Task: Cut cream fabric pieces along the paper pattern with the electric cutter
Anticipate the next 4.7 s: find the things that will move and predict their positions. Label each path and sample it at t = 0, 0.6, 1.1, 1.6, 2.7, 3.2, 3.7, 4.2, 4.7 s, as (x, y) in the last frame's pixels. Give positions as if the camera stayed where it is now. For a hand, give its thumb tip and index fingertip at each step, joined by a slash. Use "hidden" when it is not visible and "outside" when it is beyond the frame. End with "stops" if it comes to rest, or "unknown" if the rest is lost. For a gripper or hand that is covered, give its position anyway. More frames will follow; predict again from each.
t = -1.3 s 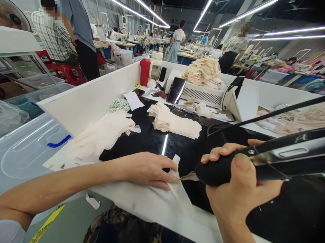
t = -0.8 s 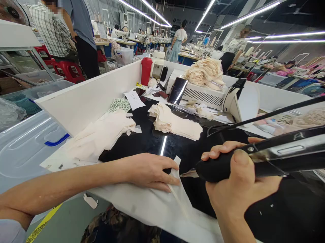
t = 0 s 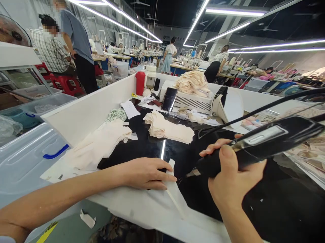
black electric cutter: (256, 145) (289, 145) stops
cream fabric piece: (165, 197) (165, 190) (182, 177) (169, 156) (170, 130) (168, 128) (168, 129) (166, 129) (169, 127)
left hand: (167, 189)/(175, 181) (169, 172)/(169, 175) (176, 151)/(168, 149) (169, 137)/(166, 144) unknown
right hand: (219, 141)/(238, 141) (206, 166)/(200, 162) (173, 152)/(170, 162) (167, 135)/(166, 146) (182, 125)/(182, 124) (179, 127)/(177, 124) (169, 133)/(166, 128) (169, 133)/(167, 127) (169, 134)/(169, 127)

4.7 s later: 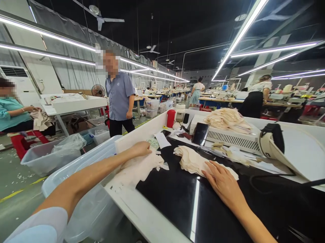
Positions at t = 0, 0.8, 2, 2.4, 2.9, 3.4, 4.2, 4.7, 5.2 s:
cream fabric piece: (140, 164) (141, 163) (174, 192) (186, 218) (179, 230) outside (211, 209) (208, 233) (209, 239)
left hand: (154, 151)/(152, 147) (151, 150)/(149, 146) (190, 175)/(175, 169) (208, 198)/(186, 188) (209, 205)/(189, 202) (215, 232)/(183, 226) (173, 199)/(165, 201) (211, 231)/(212, 236) outside
right hand: (204, 171)/(203, 163) (207, 176)/(204, 171) (193, 204)/(178, 201) (202, 233)/(195, 229) outside (211, 219)/(201, 219) (229, 217)/(228, 216) outside unknown

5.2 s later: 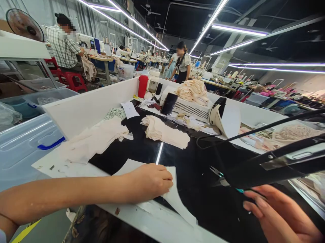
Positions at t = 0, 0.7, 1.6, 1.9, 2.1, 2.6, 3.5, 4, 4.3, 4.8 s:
black electric cutter: (284, 164) (257, 144) (239, 137) (235, 139) (235, 140) (235, 140) (232, 139) (232, 140) (231, 140) (228, 140)
cream fabric piece: (160, 186) (160, 188) (154, 191) stops
left hand: (168, 189)/(164, 190) (174, 186)/(169, 191) (165, 184)/(165, 194) stops

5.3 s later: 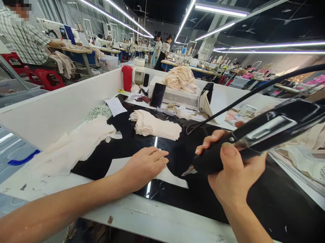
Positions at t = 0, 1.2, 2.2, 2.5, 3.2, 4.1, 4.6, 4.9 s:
black electric cutter: (256, 138) (273, 150) (262, 149) (275, 158) (273, 163) (248, 146) (256, 153) (258, 151)
cream fabric piece: (147, 170) (138, 168) (139, 168) (139, 167) (141, 167) stops
left hand: (164, 164)/(164, 163) (178, 199)/(177, 184) (179, 199)/(177, 183) (179, 199)/(177, 183) (172, 189)/(171, 184) (175, 190)/(169, 185) stops
right hand: (218, 137)/(236, 130) (232, 147)/(253, 136) (226, 148)/(245, 138) (235, 155)/(253, 143) (234, 158)/(255, 146) (215, 144)/(234, 134) (223, 146)/(243, 136) (222, 146)/(243, 137)

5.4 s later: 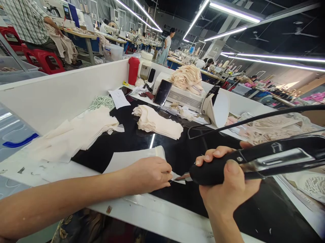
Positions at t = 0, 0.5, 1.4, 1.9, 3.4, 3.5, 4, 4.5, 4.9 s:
black electric cutter: (259, 163) (269, 168) (250, 144) (242, 145) (221, 138) (229, 138) (225, 139) (223, 143) (223, 147)
cream fabric piece: (142, 163) (141, 163) (146, 171) (144, 169) (141, 167) stops
left hand: (169, 185)/(166, 180) (169, 184)/(165, 180) (160, 163)/(155, 167) (169, 172)/(171, 165) (161, 173)/(160, 164) (163, 174)/(160, 164) (166, 176)/(160, 164) (164, 176)/(162, 165) (159, 175)/(163, 164)
right hand: (221, 154)/(241, 145) (232, 159)/(251, 150) (228, 140)/(236, 140) (224, 138)/(229, 141) (201, 134)/(207, 134) (209, 134)/(213, 135) (207, 135)/(214, 137) (202, 140)/(209, 140) (200, 144)/(206, 140)

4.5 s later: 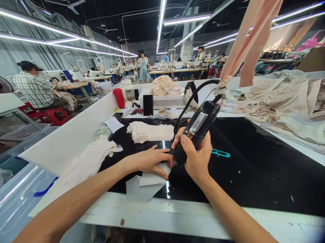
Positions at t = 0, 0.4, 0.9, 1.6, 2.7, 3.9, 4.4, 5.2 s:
black electric cutter: (196, 131) (195, 134) (194, 132) (196, 134) (218, 144) (190, 122) (191, 123) (195, 126)
cream fabric piece: (149, 178) (149, 178) (149, 178) (159, 175) (158, 181) (159, 183) stops
left hand: (172, 180)/(168, 170) (168, 181)/(170, 169) (169, 180)/(171, 169) (161, 180)/(161, 179) (160, 166)/(165, 170) (158, 168)/(165, 171) (158, 168)/(165, 171) (153, 167)/(165, 173)
right hand: (178, 134)/(186, 132) (176, 139)/(183, 133) (177, 138)/(185, 132) (178, 137)/(187, 133) (193, 148)/(205, 135) (172, 125)/(185, 119) (173, 127)/(185, 121) (174, 131)/(187, 124)

